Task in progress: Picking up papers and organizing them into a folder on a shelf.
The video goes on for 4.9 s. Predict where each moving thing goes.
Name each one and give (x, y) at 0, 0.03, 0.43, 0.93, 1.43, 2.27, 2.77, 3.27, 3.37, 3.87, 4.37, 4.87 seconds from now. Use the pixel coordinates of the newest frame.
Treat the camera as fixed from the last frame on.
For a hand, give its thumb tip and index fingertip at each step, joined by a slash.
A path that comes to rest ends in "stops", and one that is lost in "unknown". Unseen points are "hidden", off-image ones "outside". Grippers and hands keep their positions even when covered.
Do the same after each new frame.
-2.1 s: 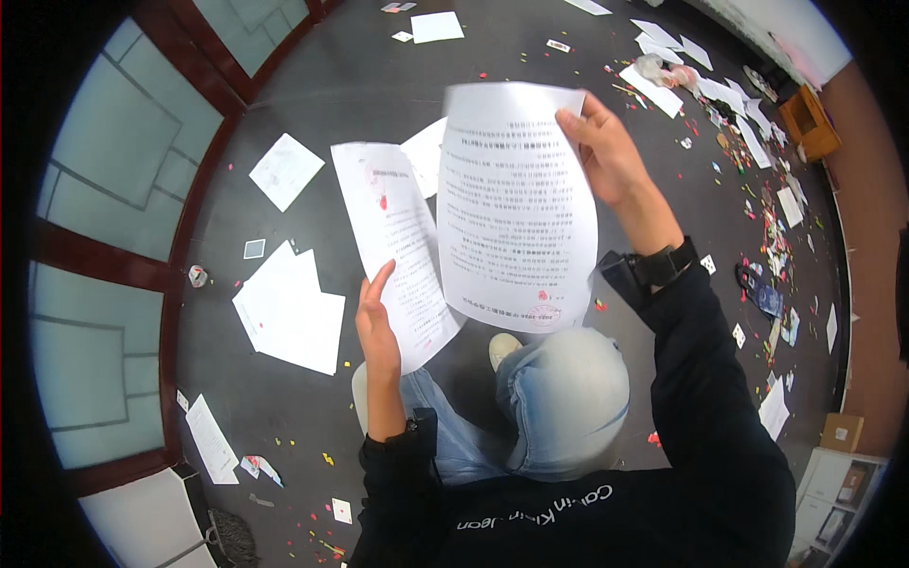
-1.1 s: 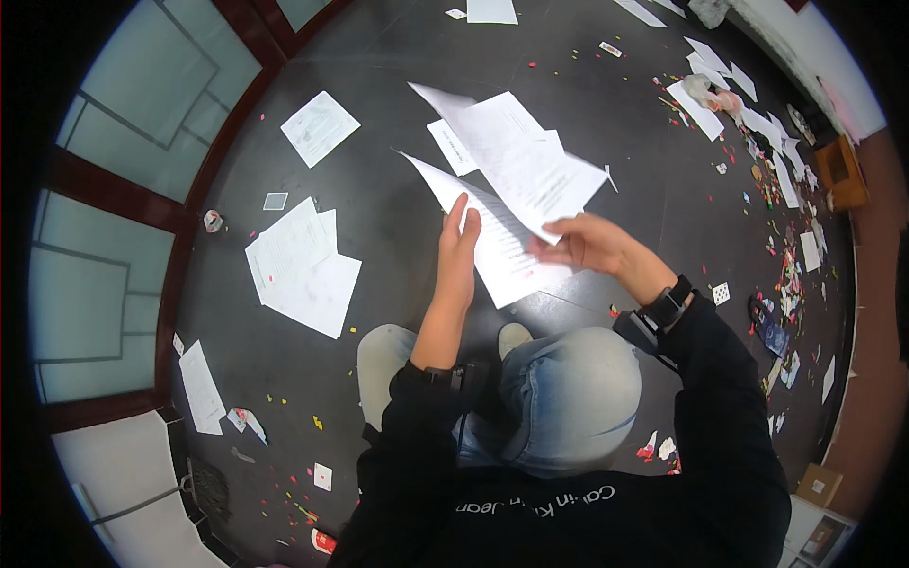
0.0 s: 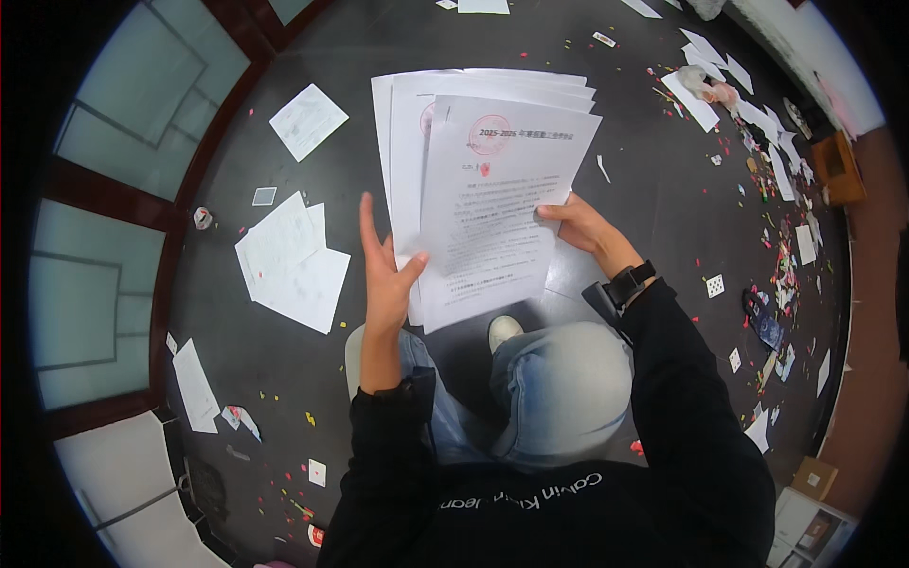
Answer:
stack of printed documents: (476, 192) (474, 195) (486, 241) (496, 258) (510, 254) (534, 230) (453, 209) (366, 219) (377, 219) (347, 224) (333, 227) (336, 221)
printed sheet with red stamp: (526, 170) (526, 170) (526, 170) (526, 170) (526, 170) (526, 170) (526, 170) (526, 170) (526, 170) (526, 170) (529, 171) (535, 238)
left hand: (431, 253)/(417, 209) (431, 252)/(416, 211) (445, 250)/(430, 239) (456, 263)/(441, 254) (473, 264)/(467, 249) (479, 276)/(475, 255) (404, 276)/(403, 276) (338, 295)/(337, 289) (340, 296)/(338, 290) (324, 304)/(326, 299) (310, 309)/(311, 308) (314, 303)/(314, 303)
right hand: (540, 209)/(519, 191) (538, 211)/(520, 192) (528, 260)/(524, 247) (531, 270)/(529, 256) (542, 259)/(541, 250) (558, 229)/(555, 214) (635, 202)/(639, 160) (826, 424)/(853, 378) (817, 424)/(841, 383) (630, 190)/(626, 183) (523, 231)/(527, 209) (537, 310)/(538, 292)

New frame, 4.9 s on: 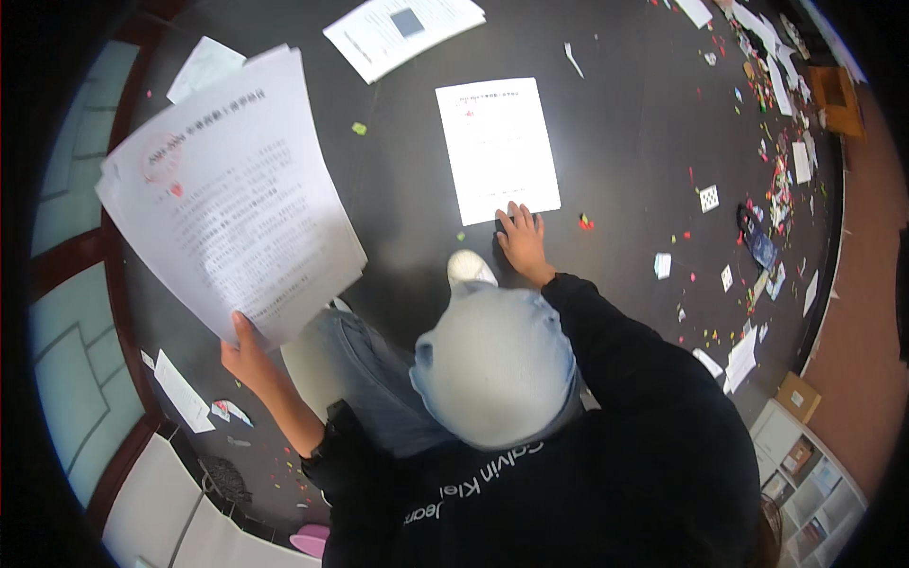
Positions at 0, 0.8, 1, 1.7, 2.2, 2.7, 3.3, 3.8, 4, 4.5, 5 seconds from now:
stack of printed documents: (239, 199) (245, 206) (244, 207) (383, 134) (409, 143) (418, 149) (432, 237) (433, 222) (463, 233) (341, 232) (367, 224)
printed sheet with red stamp: (497, 149) (511, 166) (496, 166) (422, 133) (412, 150) (426, 152) hidden hidden hidden hidden hidden
left hand: (239, 309)/(242, 302) (243, 320)/(247, 311) (245, 319)/(249, 307) (343, 248)/(352, 238) (366, 262)/(376, 247) (381, 267)/(365, 242) (399, 267)/(384, 238) (399, 262)/(398, 241) (402, 276)/(400, 243) (338, 307)/(332, 295) (371, 282)/(368, 278)
right hand: (507, 233)/(507, 211) (543, 201)/(571, 190) (533, 198)/(540, 183) (546, 168)/(530, 147) (528, 186)/(514, 158) (520, 200)/(514, 169) (497, 215)/(491, 198) (481, 205)/(469, 194) (501, 181)/(492, 172) (379, 139)/(372, 122) (407, 95)/(403, 74)

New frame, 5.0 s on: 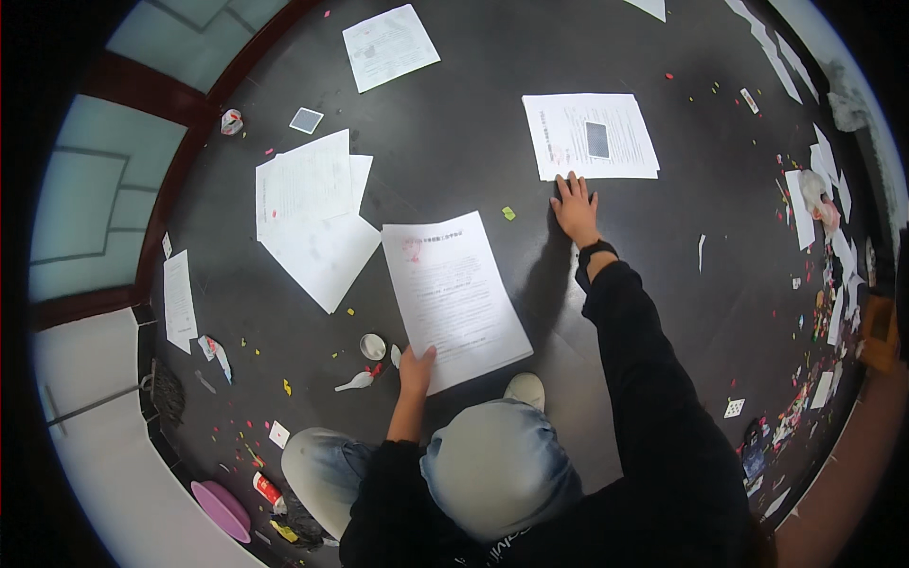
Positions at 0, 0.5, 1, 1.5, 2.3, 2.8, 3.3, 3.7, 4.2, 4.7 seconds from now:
stack of printed documents: (452, 295) (442, 303) (443, 301) (445, 302) (449, 317) (456, 304) (540, 337) (526, 337) (518, 336) (529, 322)
thin bundle of printed sheets: (591, 136) (557, 245) (557, 240) (561, 240) (506, 258) (459, 296) hidden hidden hidden hidden
blue-backed playing card: (598, 139) (598, 139) (569, 258) (667, 334) stops
left hand: (428, 349)/(425, 342) (433, 353)/(426, 344) (435, 349)/(428, 341) (435, 352)/(428, 343) (444, 337)/(439, 321) (447, 345)/(441, 326) (463, 359)/(473, 343) (497, 361)/(489, 337) (499, 365)/(501, 339) (472, 340)/(469, 314)
right hand: (549, 201)/(555, 179) (521, 300)/(535, 281) (553, 266)/(585, 255) (624, 283)/(645, 272) (553, 330)/(544, 322) (506, 349)/(529, 324) (573, 303)/(557, 292) (572, 316)/(572, 297) (575, 312)/(568, 296) (592, 291)/(585, 284)

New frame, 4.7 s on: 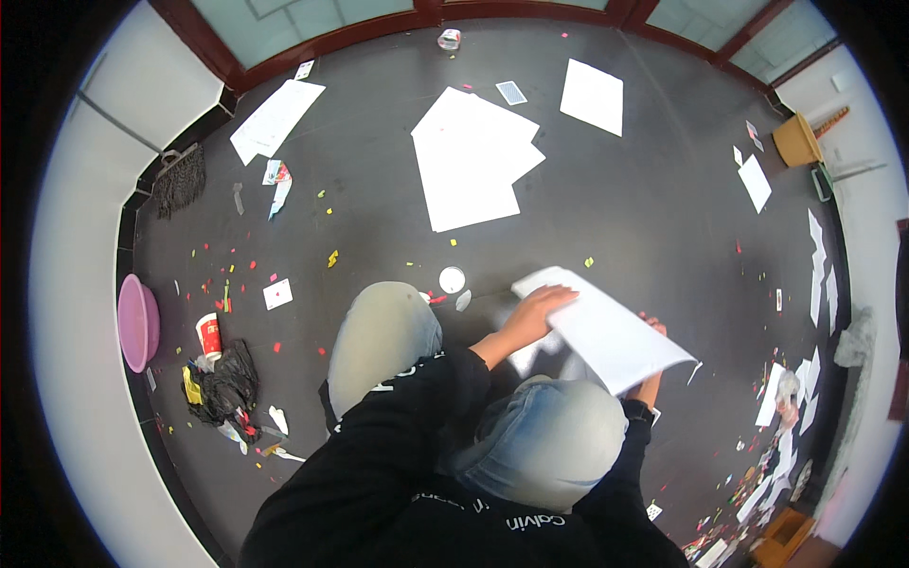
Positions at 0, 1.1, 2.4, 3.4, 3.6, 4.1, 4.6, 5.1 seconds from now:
stack of printed documents: (604, 329) (668, 297) (679, 285) (290, 342) (297, 350) (305, 339) (322, 315) (319, 320)
white paper sheet: (483, 142) (483, 142) (483, 142) (469, 136) (473, 136) (468, 104) (550, 126) (522, 174)
left hand: (558, 318)/(574, 298) (567, 287)/(576, 264) (543, 259)/(594, 228) (262, 420)/(249, 388) (276, 439)/(261, 409) (285, 429)/(274, 397) (293, 402)/(284, 372) (290, 407)/(282, 377)
right hand: (650, 334)/(647, 328) (657, 301)/(663, 284) (727, 246)/(696, 225) (492, 194)/(501, 177) (490, 183)/(495, 160) (523, 147)/(525, 139) (629, 220)/(628, 204) (531, 238)/(542, 232)

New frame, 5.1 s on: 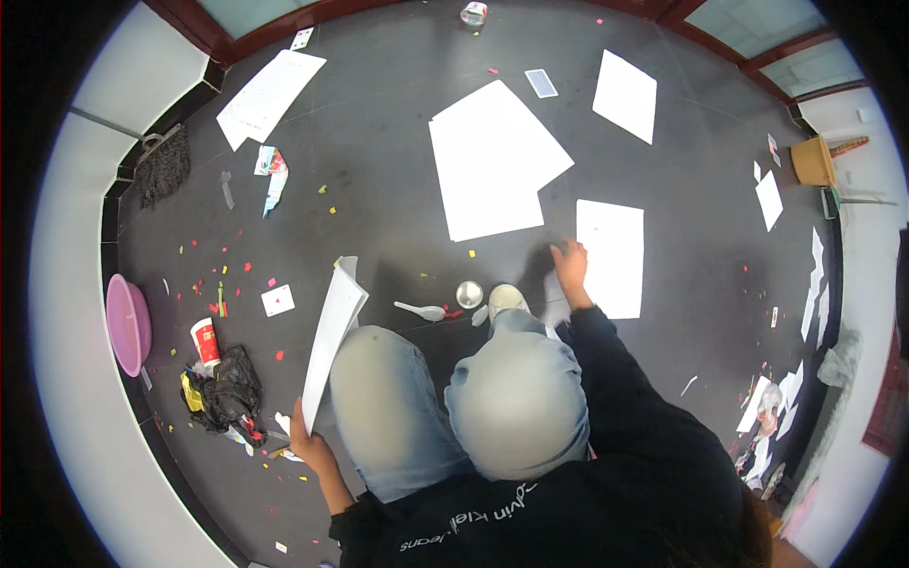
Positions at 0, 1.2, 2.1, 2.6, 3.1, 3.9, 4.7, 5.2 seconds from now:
stack of printed documents: (331, 337) (342, 318) (334, 314) (337, 267) (470, 179) (620, 314) (601, 284) (609, 310)
white paper sheet: (611, 258) (611, 258) (573, 255) (635, 249) (454, 207) hidden hidden hidden
white paper sheet: (487, 189) (612, 256) (590, 257) (622, 236) (488, 174) hidden hidden hidden
left hand: (307, 429)/(297, 402) (310, 409)/(302, 380) (298, 404)/(294, 377) (292, 346)/(289, 319) (428, 243)/(432, 225) (550, 311)/(589, 277) (555, 286)/(528, 231) (570, 299)/(587, 270)
right hand: (552, 247)/(564, 241) (597, 306)/(594, 293) (610, 278)/(623, 280) (641, 267)/(642, 258) (542, 193)/(534, 176) (668, 301)/(654, 272) (651, 291)/(640, 283) (633, 310)/(630, 298)

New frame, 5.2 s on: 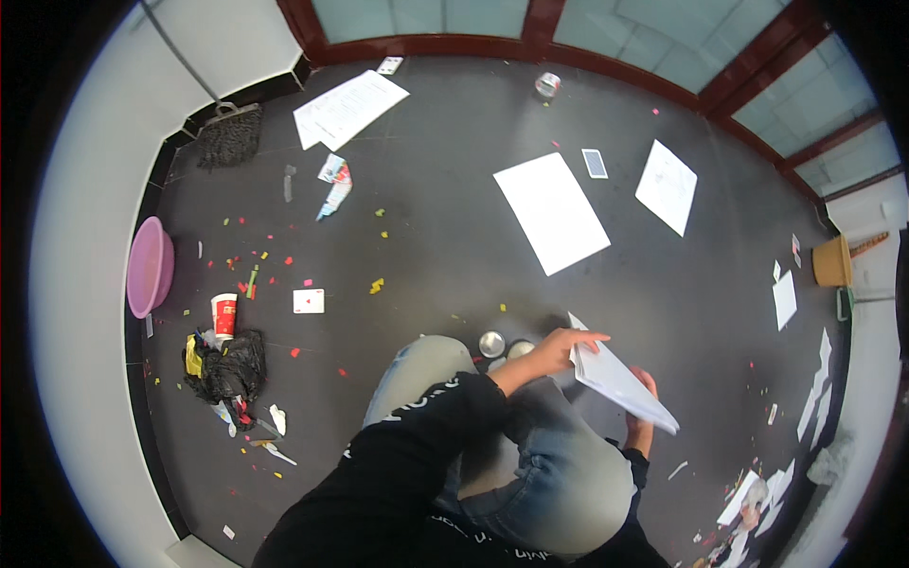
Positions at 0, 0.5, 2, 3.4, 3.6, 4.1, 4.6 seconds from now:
stack of printed documents: (618, 381) (606, 364) (328, 355) (359, 325) (369, 312) (365, 309) (375, 269)
white paper sheet: (552, 212) (552, 212) (557, 205) (611, 340) (608, 354) (606, 352) (626, 348)
left hand: (585, 363)/(606, 338) (583, 366)/(600, 355) (272, 395)/(269, 379) (284, 363)/(283, 345) (288, 352)/(290, 333) (285, 352)/(285, 331) (284, 331)/(283, 310)
right hand: (639, 385)/(638, 374) (634, 378)/(634, 371) (570, 260)/(575, 251) (620, 390)/(618, 388) (606, 407)/(606, 406) (607, 394)/(608, 395) (617, 395)/(620, 386)

